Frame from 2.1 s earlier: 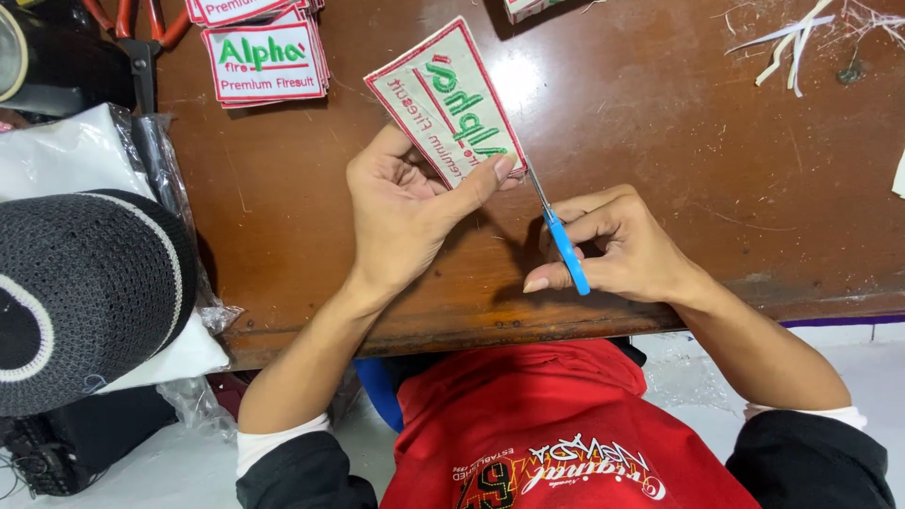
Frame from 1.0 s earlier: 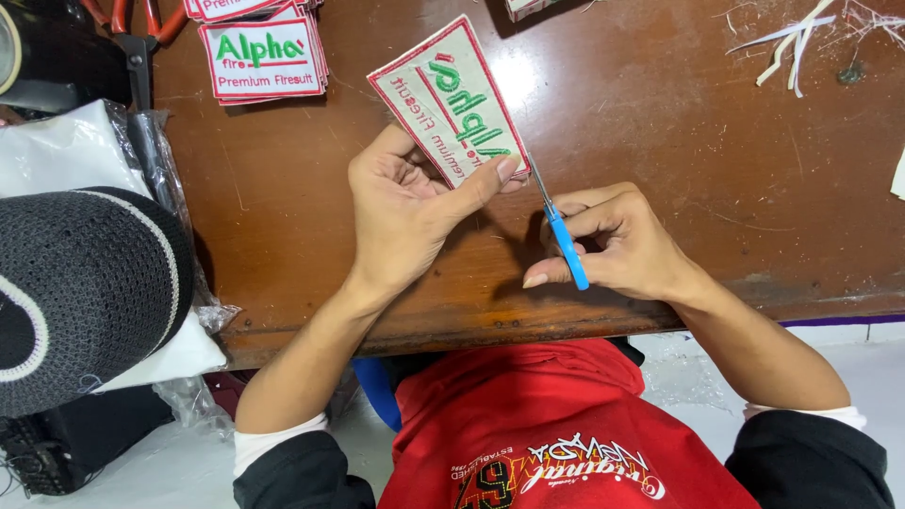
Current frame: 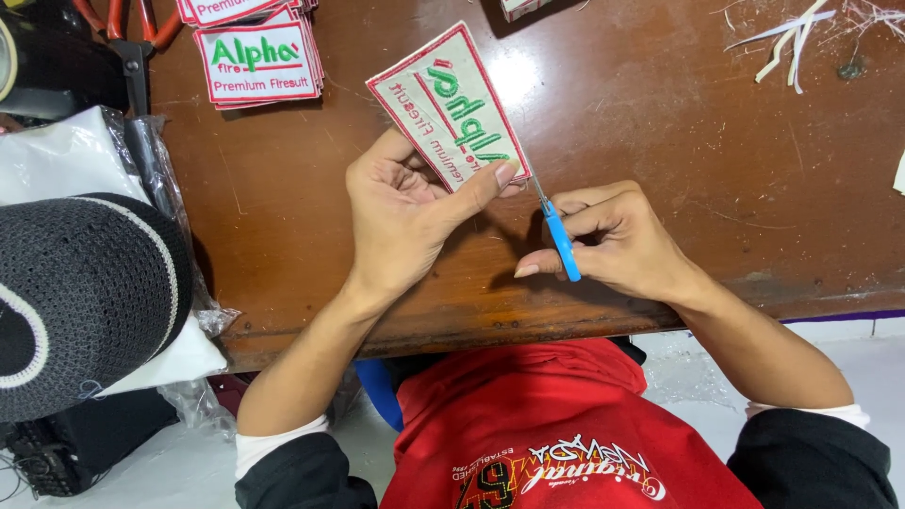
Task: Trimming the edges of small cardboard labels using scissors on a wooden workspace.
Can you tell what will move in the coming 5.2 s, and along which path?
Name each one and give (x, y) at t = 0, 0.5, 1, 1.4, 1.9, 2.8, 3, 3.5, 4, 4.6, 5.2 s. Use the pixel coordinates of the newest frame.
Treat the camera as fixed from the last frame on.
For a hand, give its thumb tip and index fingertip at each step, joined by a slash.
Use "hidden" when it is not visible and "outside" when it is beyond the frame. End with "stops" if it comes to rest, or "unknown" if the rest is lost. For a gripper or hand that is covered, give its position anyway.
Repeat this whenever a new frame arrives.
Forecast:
red-bordered Alpha label: (450, 115) (453, 116) (456, 117) (461, 131) stops
left hand: (507, 177)/(482, 144) (509, 180)/(484, 150) (511, 180)/(485, 151) (500, 162)/(486, 148) stops
right hand: (520, 273)/(561, 271) (521, 269)/(561, 269) (520, 266)/(566, 268) (522, 282)/(573, 274) (516, 274)/(576, 266) (519, 266)/(550, 269) (518, 276)/(582, 267) (513, 262)/(565, 264) (513, 265)/(578, 261) (514, 266)/(563, 266) (513, 261)/(563, 264)

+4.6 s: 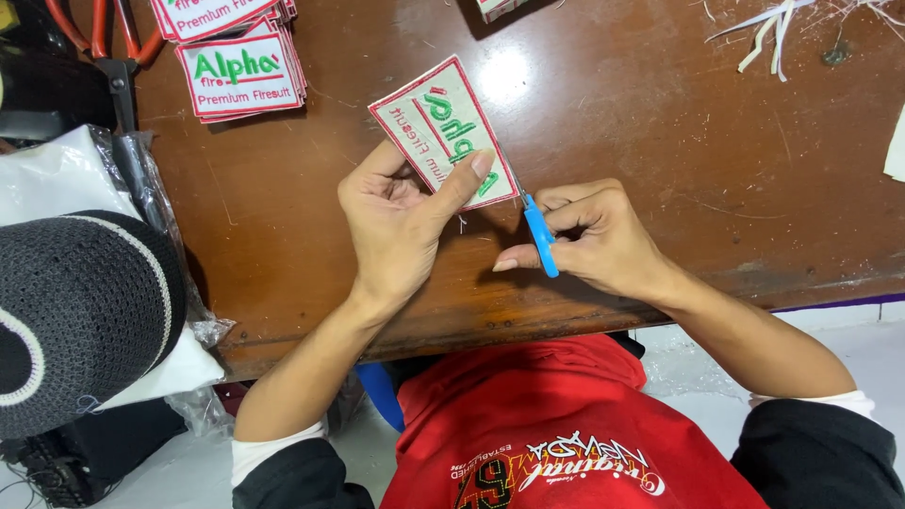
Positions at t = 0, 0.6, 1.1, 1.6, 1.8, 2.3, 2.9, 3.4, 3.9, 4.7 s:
red-bordered Alpha label: (444, 137) (442, 141) (445, 142) (444, 143) (454, 146) (450, 150) (455, 157) (459, 160) (464, 164) (470, 169)
left hand: (482, 160)/(465, 151) (481, 162)/(465, 152) (484, 165)/(467, 156) (485, 167)/(466, 151) (493, 172)/(474, 159) (478, 157)/(467, 162) (482, 161)/(472, 164) (485, 166)/(474, 161) (489, 168)/(482, 158) (496, 173)/(488, 163)
right hand: (500, 266)/(548, 265) (498, 262)/(548, 263) (499, 266)/(554, 262) (498, 275)/(565, 262) (500, 271)/(547, 265) (500, 274)/(550, 267) (502, 275)/(545, 269) (501, 272)/(536, 266) (503, 268)/(497, 238) (503, 256)/(498, 228)

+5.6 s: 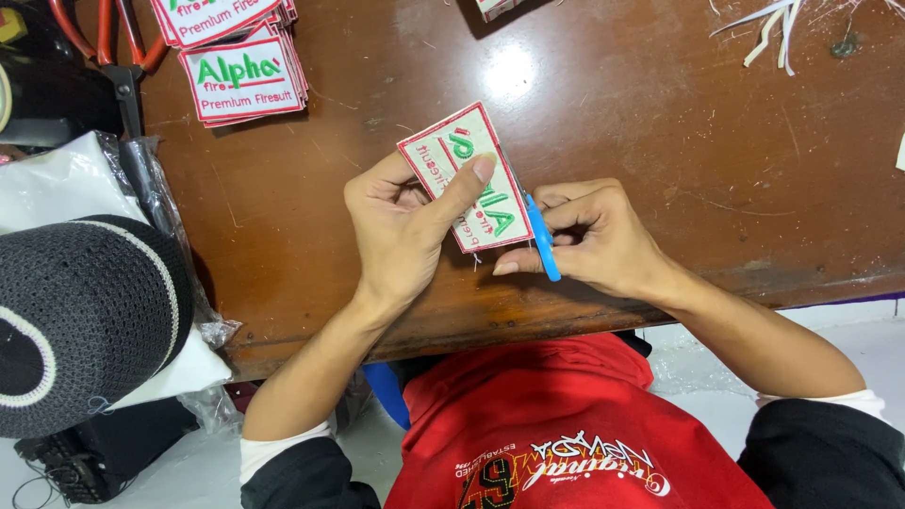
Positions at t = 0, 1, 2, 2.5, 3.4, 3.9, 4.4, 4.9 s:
red-bordered Alpha label: (467, 181) (475, 190) (486, 196) (488, 196) (473, 164) (456, 165) stops
blue-handled scissors: (533, 211) (534, 208) (539, 198) (541, 196) (604, 163) (563, 201) stops
left hand: (487, 162)/(473, 186) (495, 170)/(486, 182) (507, 179)/(503, 176) (510, 183)/(504, 179) (493, 193)/(481, 144) (477, 188)/(463, 146) stops
right hand: (501, 272)/(494, 240) (503, 264)/(498, 239) (518, 226)/(564, 249) (517, 225)/(541, 250) (559, 235)/(590, 229) (538, 270)/(590, 251) (534, 263)/(581, 258) (532, 265)/(584, 250)

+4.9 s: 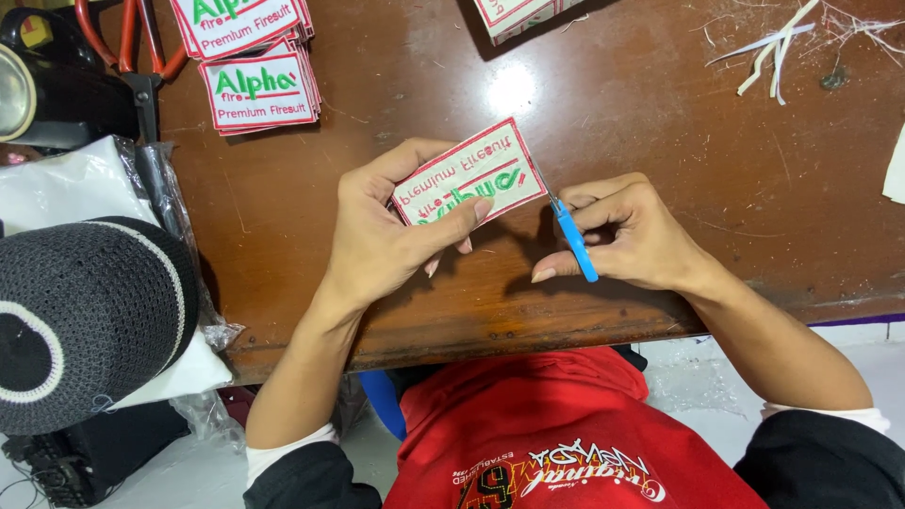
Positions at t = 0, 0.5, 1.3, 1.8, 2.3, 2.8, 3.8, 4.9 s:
red-bordered Alpha label: (470, 182) (469, 182) (477, 188) (483, 193) (486, 195) (485, 195) (443, 144) (424, 137)
blue-handled scissors: (563, 216) (564, 216) (564, 214) (564, 211) (565, 209) (565, 209) (553, 232) (545, 231)
left hand: (488, 206)/(476, 164) (487, 206)/(475, 164) (495, 215)/(484, 171) (500, 218)/(491, 177) (503, 217)/(494, 177) (501, 218)/(492, 178) (460, 172)/(451, 147) (482, 186)/(444, 160)
right hand: (535, 278)/(585, 264) (536, 279)/(582, 265) (534, 273)/(572, 264) (535, 270)/(541, 254) (534, 266)/(539, 250) (535, 268)/(538, 251) (527, 291)/(571, 283) (514, 286)/(564, 281)

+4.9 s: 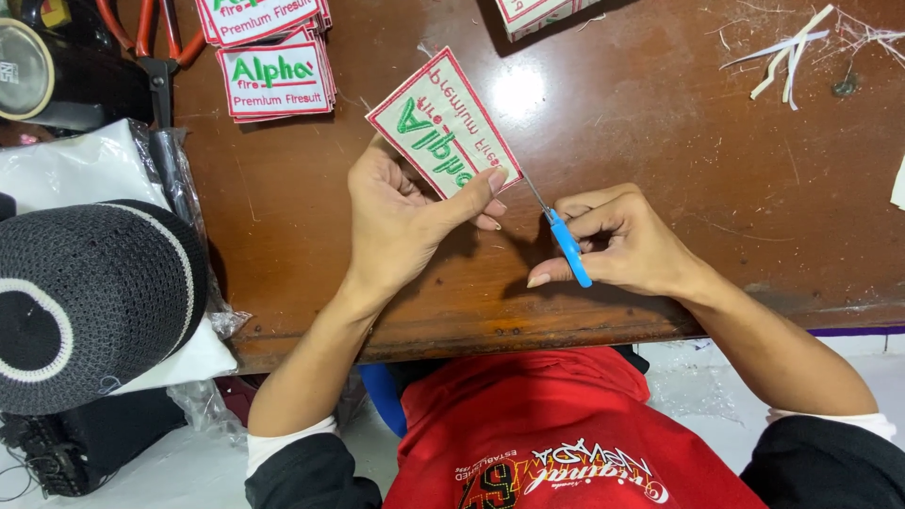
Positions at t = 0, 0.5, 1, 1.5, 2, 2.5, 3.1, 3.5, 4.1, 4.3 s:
red-bordered Alpha label: (444, 127) (444, 125) (458, 131) (464, 135) (467, 138) (471, 139) (468, 147) (467, 148) (480, 156) (482, 158)
left hand: (500, 178)/(461, 152) (504, 178)/(461, 151) (513, 184)/(470, 154) (518, 188)/(475, 159) (520, 189)/(480, 161) (526, 185)/(491, 163) (517, 175)/(498, 164) (517, 176)/(495, 163) (527, 184)/(506, 175) (532, 187)/(510, 177)
right hand: (526, 281)/(576, 277) (528, 280)/(579, 277) (526, 274)/(580, 271) (526, 262)/(582, 268) (527, 259)/(583, 267) (528, 253)/(585, 262) (525, 257)/(582, 259) (525, 259)/(580, 262) (525, 263)/(578, 263) (527, 256)/(583, 263)

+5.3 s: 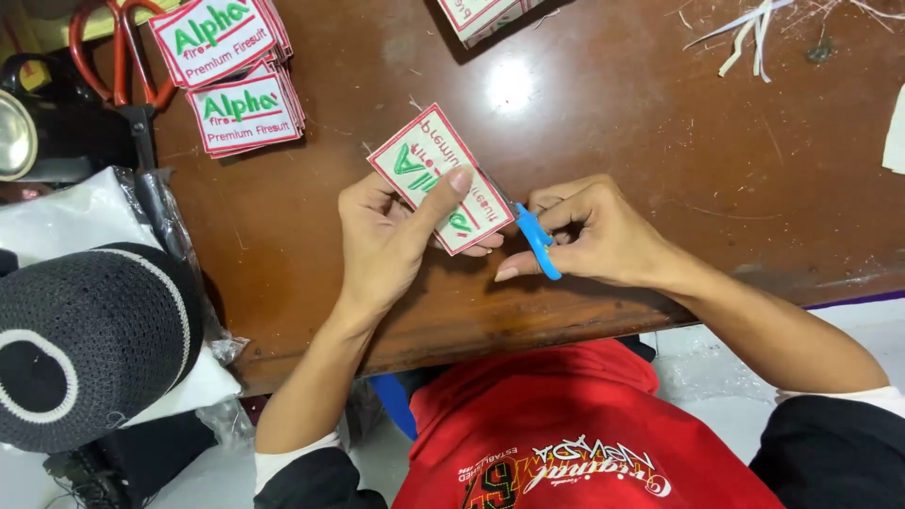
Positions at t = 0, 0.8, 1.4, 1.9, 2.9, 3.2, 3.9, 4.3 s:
red-bordered Alpha label: (441, 180) (455, 189) (460, 193) (464, 196) (481, 209) (476, 212) (397, 159) (380, 135)
blue-handled scissors: (526, 221) (527, 215) (530, 213) (530, 216) (534, 206) (541, 188) (544, 213) (519, 230)
left hand: (477, 177)/(472, 183) (481, 180)/(471, 180) (488, 191)/(476, 181) (495, 198)/(481, 185) (514, 212)/(504, 196) (507, 218)/(495, 202) (409, 181)/(400, 161) (421, 166)/(414, 140)
right hand: (497, 276)/(547, 270) (485, 264)/(548, 266) (492, 261)/(550, 267) (492, 268)/(548, 268) (524, 234)/(565, 252) (515, 228)/(552, 246) (520, 271)/(565, 257) (493, 287)/(546, 273)

